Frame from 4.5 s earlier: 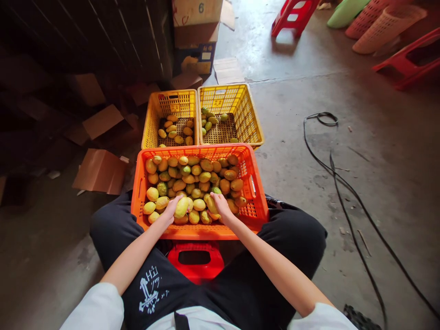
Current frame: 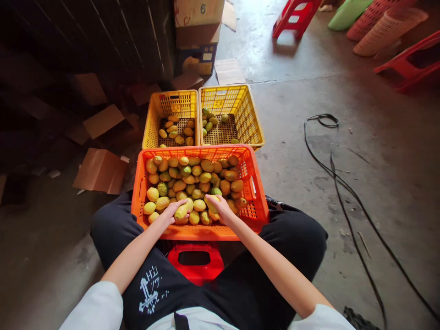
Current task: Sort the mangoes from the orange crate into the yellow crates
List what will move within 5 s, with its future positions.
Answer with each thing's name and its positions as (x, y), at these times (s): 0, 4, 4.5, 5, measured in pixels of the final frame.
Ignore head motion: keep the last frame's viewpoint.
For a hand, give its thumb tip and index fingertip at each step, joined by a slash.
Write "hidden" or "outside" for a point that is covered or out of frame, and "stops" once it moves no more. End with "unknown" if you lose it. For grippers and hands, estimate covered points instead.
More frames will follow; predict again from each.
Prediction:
left hand: (189, 198)/(188, 201) (191, 200)/(185, 201) (185, 193)/(185, 197) (179, 192)/(186, 196)

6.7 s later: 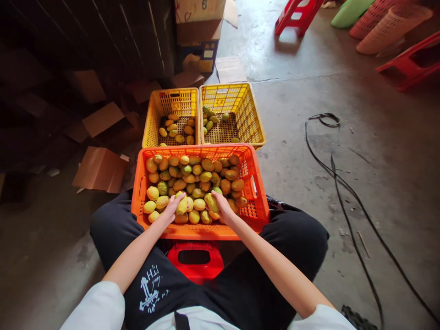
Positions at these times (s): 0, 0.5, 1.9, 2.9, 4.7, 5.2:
right hand: (209, 190)/(212, 195) (204, 196)/(210, 198) (202, 198)/(208, 198) (209, 188)/(208, 196) (200, 196)/(206, 200) (205, 196)/(208, 199)

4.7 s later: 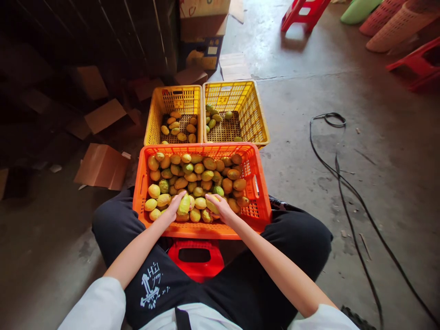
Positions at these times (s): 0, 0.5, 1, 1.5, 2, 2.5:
right hand: (202, 195)/(208, 199) (206, 195)/(210, 198) (211, 190)/(212, 196) (199, 201)/(206, 199) (209, 194)/(209, 198) (205, 192)/(208, 200)

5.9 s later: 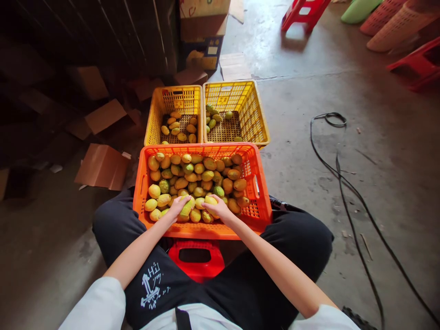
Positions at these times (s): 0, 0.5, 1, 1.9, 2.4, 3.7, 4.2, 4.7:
yellow-green mango: (210, 203) (213, 204) (214, 204) (215, 206) (214, 204) (214, 200) (213, 201) (218, 119)
left hand: (194, 195)/(189, 199) (189, 193)/(188, 198) (186, 190)/(189, 196) (186, 189)/(189, 195) (185, 187)/(186, 193) (187, 189)/(187, 192) (181, 188)/(193, 193) unknown
right hand: (198, 204)/(207, 200) (209, 194)/(210, 196) unknown

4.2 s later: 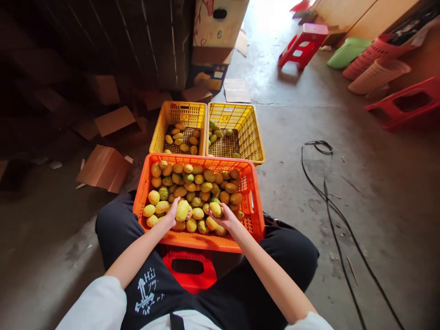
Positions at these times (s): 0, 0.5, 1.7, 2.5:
yellow-green mango: (182, 210) hidden (171, 145) (171, 145)
yellow-green mango: (216, 210) (228, 140) stops
right hand: (214, 199)/(215, 200) (232, 170)/(231, 165) (204, 228)/(202, 233) (205, 224)/(204, 229)

